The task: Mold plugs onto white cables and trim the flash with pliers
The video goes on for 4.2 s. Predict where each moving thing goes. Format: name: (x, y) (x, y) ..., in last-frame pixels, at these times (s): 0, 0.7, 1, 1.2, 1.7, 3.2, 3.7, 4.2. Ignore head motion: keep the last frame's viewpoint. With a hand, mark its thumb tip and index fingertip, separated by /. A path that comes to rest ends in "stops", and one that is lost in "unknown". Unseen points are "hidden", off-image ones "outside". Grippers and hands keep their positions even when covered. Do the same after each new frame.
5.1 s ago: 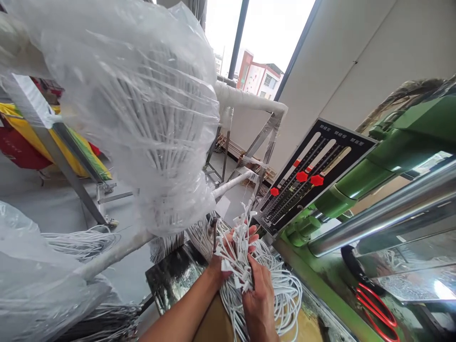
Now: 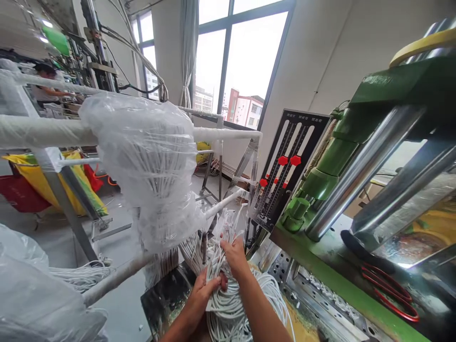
bundle of white cables with plugs: (224, 280) (224, 273) (230, 279) (231, 286) (236, 301) (245, 287) (250, 304) (250, 304)
left hand: (223, 274)/(223, 283) (227, 274)/(227, 279) (226, 286)/(226, 294) (223, 297)/(226, 297) (221, 299)/(221, 302) (231, 219)/(233, 218) (237, 250)/(237, 241) outside/(292, 340)
right hand: (219, 239)/(221, 233) (226, 243)/(227, 229) (236, 246)/(240, 226) (241, 249)/(244, 229) (251, 257)/(249, 244) (288, 320)/(281, 319) (331, 276)/(329, 272) (336, 286)/(334, 287)

